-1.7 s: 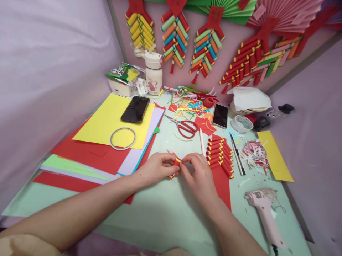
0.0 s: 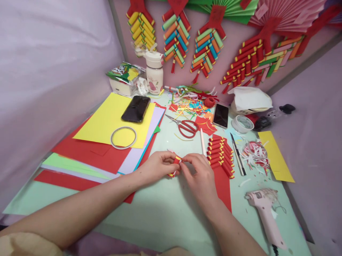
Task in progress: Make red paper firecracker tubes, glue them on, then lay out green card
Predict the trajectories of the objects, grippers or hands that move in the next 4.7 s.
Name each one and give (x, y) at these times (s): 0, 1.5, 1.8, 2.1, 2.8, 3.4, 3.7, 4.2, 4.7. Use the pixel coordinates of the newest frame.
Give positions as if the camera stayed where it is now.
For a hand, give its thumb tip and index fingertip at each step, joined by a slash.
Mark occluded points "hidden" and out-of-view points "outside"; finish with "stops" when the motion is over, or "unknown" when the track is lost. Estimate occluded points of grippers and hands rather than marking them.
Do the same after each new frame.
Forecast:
red paper tube with yellow ends: (175, 166) (173, 161) (174, 161) (176, 164) (179, 171) (181, 175) (179, 179) (180, 176) (178, 178)
left hand: (181, 168)/(182, 165) (183, 159)/(181, 158) (184, 160)/(182, 160) (184, 162)/(183, 161) (185, 169)/(186, 167) (181, 166)/(191, 169) (178, 172)/(186, 175) (181, 167)/(187, 168) (183, 166)/(187, 164)
right hand: (184, 163)/(182, 163) (245, 149)/(244, 149) (283, 160)/(280, 150) (203, 164)/(214, 139) (177, 184)/(188, 150) (178, 191)/(192, 153) (177, 194)/(189, 156) (177, 193)/(189, 154) (174, 193)/(184, 154)

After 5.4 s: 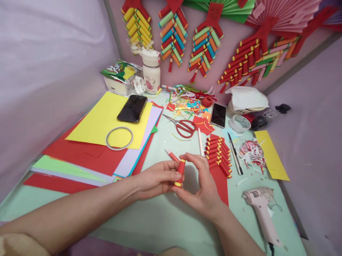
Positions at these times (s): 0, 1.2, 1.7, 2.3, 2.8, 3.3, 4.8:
red paper tube with yellow ends: (180, 173) (183, 162) (183, 160) (183, 162) (186, 162) (183, 167) (186, 161)
left hand: (183, 176)/(184, 172) (181, 165)/(182, 162) (178, 162)/(179, 159) (180, 162)/(179, 160) (179, 160)/(181, 161) (179, 166)/(181, 166) (176, 156)/(176, 158)
right hand: (176, 186)/(185, 156) (193, 166)/(192, 162) (194, 164)/(191, 161) (193, 164)/(189, 164) (195, 163)/(192, 165) (195, 166)/(190, 168) (198, 164)/(194, 165)

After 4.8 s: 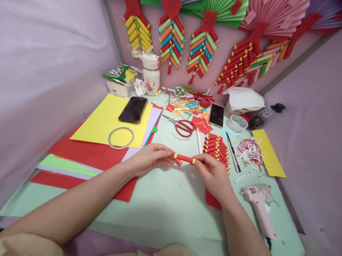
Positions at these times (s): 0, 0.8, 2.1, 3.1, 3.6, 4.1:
red paper tube with yellow ends: (184, 159) (177, 164) (176, 171) (181, 168) (178, 171) (180, 168)
black smartphone: (133, 110) (133, 110) (133, 110) (137, 105) (112, 72) (123, 62)
left hand: (174, 154)/(175, 155) (178, 161)/(184, 161) (181, 164)/(184, 169) (139, 117)/(130, 104) (118, 90)/(105, 75) (127, 76)/(115, 64)
right hand: (196, 161)/(192, 162) (178, 177)/(183, 153) (173, 185)/(176, 154) (177, 177)/(181, 155) (176, 180)/(177, 157) (178, 179)/(179, 154)

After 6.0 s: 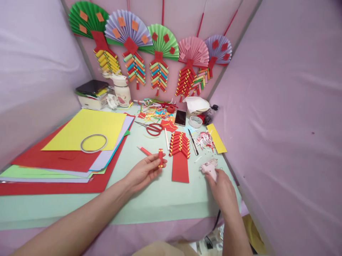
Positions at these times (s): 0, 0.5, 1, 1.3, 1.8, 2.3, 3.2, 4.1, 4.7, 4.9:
red paper tube with yellow ends: (161, 159) (159, 160) (160, 163) (160, 163) (160, 163) (159, 162) (158, 161) (163, 162) (179, 168) (188, 157)
pink hot glue gun: (212, 171) (184, 172) (181, 173) (180, 173) (180, 173) (179, 173) (178, 172) (211, 177) (214, 181) (214, 181)
left hand: (161, 160)/(164, 155) (161, 164)/(162, 158) (162, 165)/(162, 160) (162, 166)/(161, 163) (161, 167)/(161, 163) (161, 166)/(160, 162) (160, 164)/(157, 161) (164, 165)/(164, 162) (178, 167)/(179, 162) (179, 175)/(182, 168)
right hand: (208, 174)/(213, 170) (180, 180)/(178, 187) (180, 180)/(174, 186) (179, 181)/(173, 184) (179, 180)/(174, 187) (178, 180)/(174, 188) (177, 180)/(173, 186) (208, 180)/(215, 172) (182, 168)/(185, 167) (189, 162)/(191, 159)

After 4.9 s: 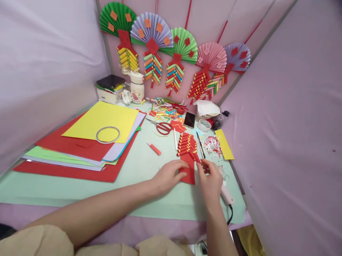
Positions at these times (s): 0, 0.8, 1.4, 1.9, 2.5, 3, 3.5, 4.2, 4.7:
left hand: (187, 175)/(190, 169) (187, 187)/(188, 177) (186, 188)/(188, 178) (185, 185)/(188, 174) (185, 184)/(187, 174) (184, 184)/(186, 174) (184, 184)/(187, 176) (185, 184)/(186, 176) (183, 182)/(186, 172)
right hand: (198, 164)/(199, 161) (195, 163)/(192, 162) (193, 163)/(193, 161) (195, 159)/(190, 154) (189, 158)/(186, 156) (189, 157)/(186, 154) (191, 158)/(190, 151) (191, 156)/(189, 156) (201, 156)/(199, 152)

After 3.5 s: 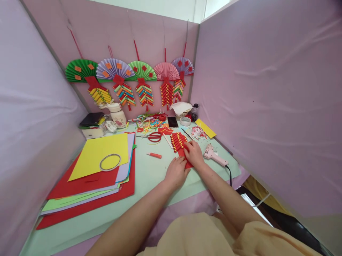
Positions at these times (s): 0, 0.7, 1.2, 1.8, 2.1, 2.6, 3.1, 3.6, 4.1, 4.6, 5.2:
red card strip with rows of firecracker tubes: (180, 146) (180, 146) (182, 147) (181, 147) (181, 140) (145, 153) (147, 153) (147, 153) (149, 156) stops
left hand: (189, 168)/(188, 162) (189, 168)/(188, 162) (187, 168)/(186, 160) (188, 168)/(188, 164) (181, 157)/(179, 150) (140, 147)/(141, 143) (143, 149)/(142, 143) (144, 149)/(143, 143) (146, 150)/(146, 145) stops
right hand: (186, 148)/(183, 144) (185, 147)/(184, 148) (192, 143)/(189, 141) (184, 141)/(188, 140) (186, 136)/(190, 135) (148, 151)/(152, 140) (150, 157)/(152, 143) (150, 156)/(153, 145) stops

